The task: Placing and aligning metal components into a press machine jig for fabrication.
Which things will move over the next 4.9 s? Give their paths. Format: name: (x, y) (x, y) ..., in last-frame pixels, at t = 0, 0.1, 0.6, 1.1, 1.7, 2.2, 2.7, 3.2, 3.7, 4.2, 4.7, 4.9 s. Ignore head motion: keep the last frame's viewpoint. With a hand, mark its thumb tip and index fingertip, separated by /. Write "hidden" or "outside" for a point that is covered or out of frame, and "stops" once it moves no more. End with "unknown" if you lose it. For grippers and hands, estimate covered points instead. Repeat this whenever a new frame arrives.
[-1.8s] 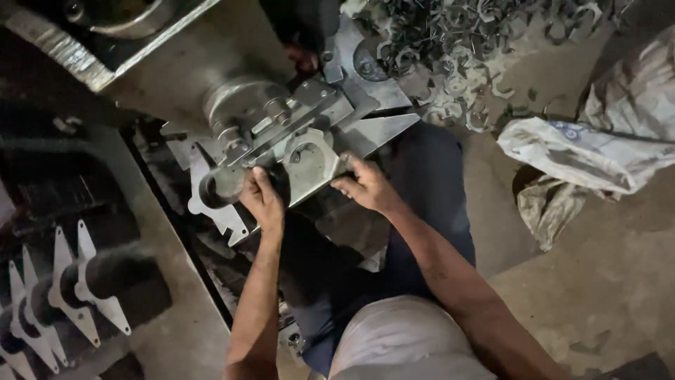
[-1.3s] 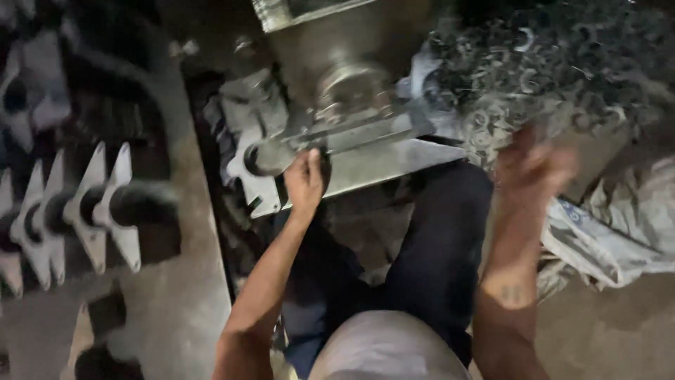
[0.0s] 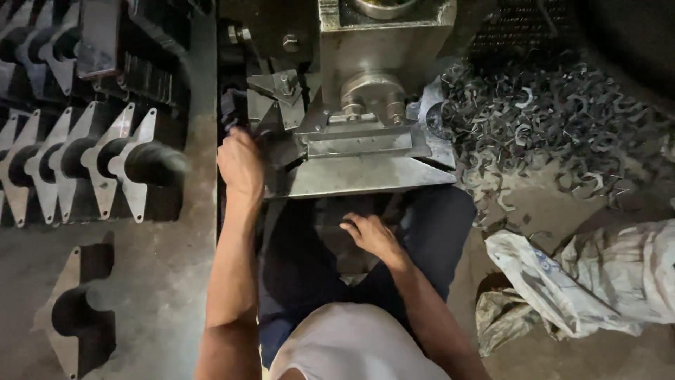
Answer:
notched steel plate: (268, 148) (277, 155) (331, 152) (334, 144) (324, 142) (345, 149) (365, 133) (367, 130) (378, 119) (341, 121) (352, 129) (351, 128)
left hand: (243, 133)/(245, 148) (262, 134)/(258, 146) (329, 149)/(323, 170) (333, 172)/(335, 183) (336, 185)/(331, 183) (330, 147)/(333, 141) (347, 162)/(345, 164) (350, 164)/(352, 161) (348, 158)/(363, 136) (331, 152)/(314, 131) (318, 152)/(314, 149) (319, 152)/(315, 148)
right hand: (343, 224)/(346, 216) (344, 221)/(344, 215) (352, 173)/(348, 185) (353, 162)/(351, 174) (355, 152)/(347, 162) (387, 149)/(376, 140) (365, 152)/(360, 145) (359, 156)/(358, 148) (371, 143)/(391, 118) (365, 149)/(369, 134) (371, 146)/(377, 135) (370, 147)/(376, 131)

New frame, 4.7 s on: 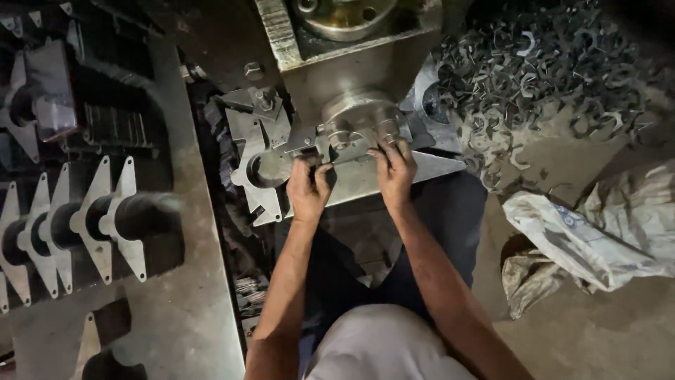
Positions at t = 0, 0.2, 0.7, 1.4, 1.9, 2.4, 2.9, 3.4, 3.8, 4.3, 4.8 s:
notched steel plate: (351, 135) (350, 134) (373, 143) hidden hidden hidden hidden hidden hidden hidden hidden
notched steel plate: hidden hidden hidden (293, 168) (331, 159) (351, 151) (375, 124) (388, 150) (393, 150) (384, 159) (385, 137)
left hand: (320, 163)/(316, 161) (321, 163)/(317, 160) (296, 162)/(283, 155) (290, 173)/(283, 171) (326, 165)/(332, 179) (347, 177)/(336, 166) (365, 133)/(354, 104) (377, 153)/(379, 139) (385, 165)/(382, 147) (380, 191)/(382, 181) (376, 166)/(391, 144)
right hand: (373, 149)/(377, 137) (372, 149)/(375, 133) (365, 147)/(379, 132) (414, 159)/(398, 176) (358, 171)/(357, 181) (381, 135)/(373, 149) (410, 121)/(404, 108) (396, 142)/(395, 143) (405, 148)/(398, 151) (396, 170)/(388, 158) (396, 156)/(406, 135)

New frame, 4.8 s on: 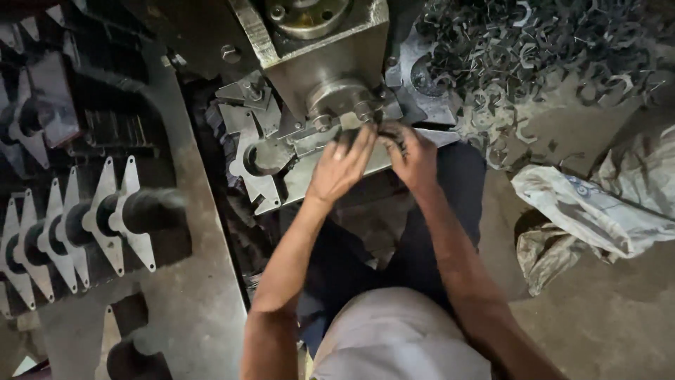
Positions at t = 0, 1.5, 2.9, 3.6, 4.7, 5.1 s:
notched steel plate: (364, 125) (381, 162) (358, 129) (382, 113) hidden hidden
notched steel plate: hidden hidden hidden (254, 164) (322, 134) (311, 136)
left hand: (357, 155)/(370, 131) (355, 173)/(360, 174) (330, 144)/(319, 141) (247, 149)/(223, 146) (320, 151)/(324, 162) (324, 166)/(318, 161)
right hand: (377, 144)/(386, 122) (400, 150)/(417, 135) (387, 130)/(382, 117) (376, 127)/(378, 121) (348, 148)/(350, 163) (346, 143)/(342, 155)

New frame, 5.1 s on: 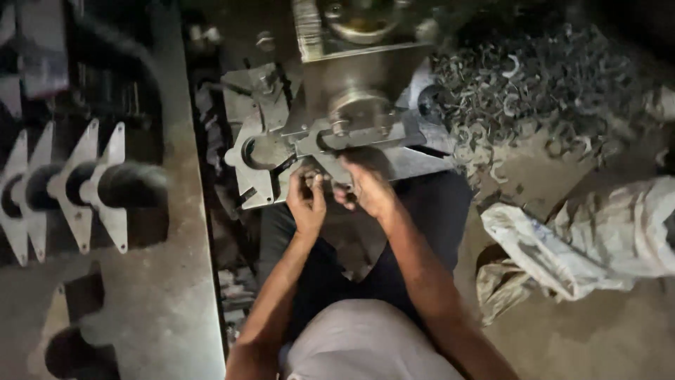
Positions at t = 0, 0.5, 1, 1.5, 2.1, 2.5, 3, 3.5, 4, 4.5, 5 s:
notched steel plate: (312, 147) (330, 151) (354, 130) (354, 136) (331, 130) (348, 144) (355, 149) (459, 149) hidden hidden hidden
notched steel plate: hidden hidden hidden hidden hidden hidden hidden (237, 148) (308, 159) (310, 154) (332, 166)
left hand: (318, 179)/(313, 173) (312, 146)/(315, 137) (329, 166)/(331, 164) (333, 168)/(332, 161) (320, 157)/(308, 138) (314, 161)/(312, 160) (300, 167)/(286, 157) (226, 143)/(218, 155) (303, 161)/(305, 175) (315, 183)/(310, 188) (315, 173)/(304, 153)
right hand: (347, 160)/(341, 171) (380, 146)/(364, 136) (355, 161)/(344, 148) (352, 155)/(370, 120) (358, 161)/(365, 141) (373, 155)/(374, 148) (369, 157)/(381, 140) (454, 142)/(445, 138) (332, 182)/(324, 194) (337, 171)/(333, 190) (359, 171)/(348, 174)

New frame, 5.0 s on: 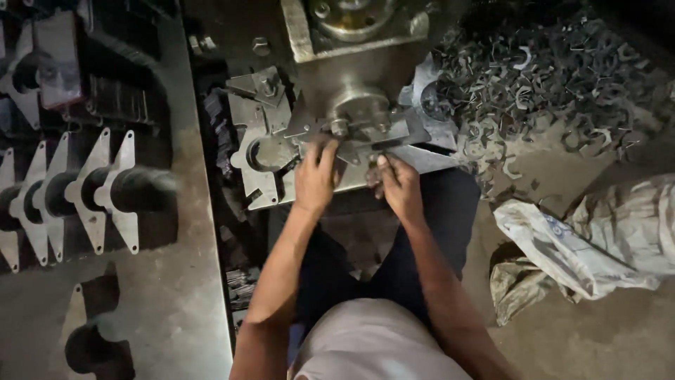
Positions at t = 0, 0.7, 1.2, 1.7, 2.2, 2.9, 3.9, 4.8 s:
notched steel plate: (353, 153) (355, 136) (363, 125) (369, 123) (350, 126) (359, 128) (468, 156) hidden
notched steel plate: hidden hidden hidden hidden hidden hidden (257, 158) (317, 150)
left hand: (336, 160)/(326, 140) (344, 163)/(344, 162) (344, 163)/(344, 158) (350, 161)/(364, 140) (343, 157)/(322, 135) (332, 152)/(323, 151) (246, 158)/(241, 156) (319, 178)/(317, 183)
right hand: (380, 158)/(368, 161) (367, 157)/(358, 147) (365, 154)/(355, 146) (382, 138)/(391, 122) (381, 152)/(381, 135) (386, 145)/(384, 130) (482, 146)/(459, 147) (343, 165)/(336, 179)

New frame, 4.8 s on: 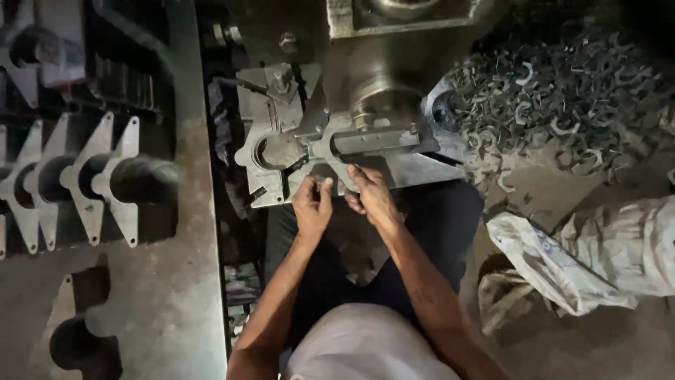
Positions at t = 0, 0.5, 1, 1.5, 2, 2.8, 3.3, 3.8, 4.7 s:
notched steel plate: (325, 149) (349, 154) (343, 159) (373, 133) (371, 142) (359, 123) (367, 126) (366, 133) hidden
left hand: (326, 178)/(323, 183) (335, 174)/(320, 153) (329, 146)/(327, 149) (354, 167)/(355, 158) (356, 175)/(358, 166) (346, 150)/(328, 127) (334, 149)/(328, 143) (332, 148)/(324, 145) (311, 155)/(301, 155)
right hand: (351, 165)/(343, 180) (395, 157)/(361, 171) (387, 175)/(381, 175) (379, 159)/(368, 152) (382, 150)/(374, 138) (384, 152)/(388, 135) (388, 146)/(388, 131) (382, 145)/(387, 132) (402, 153)/(397, 148)

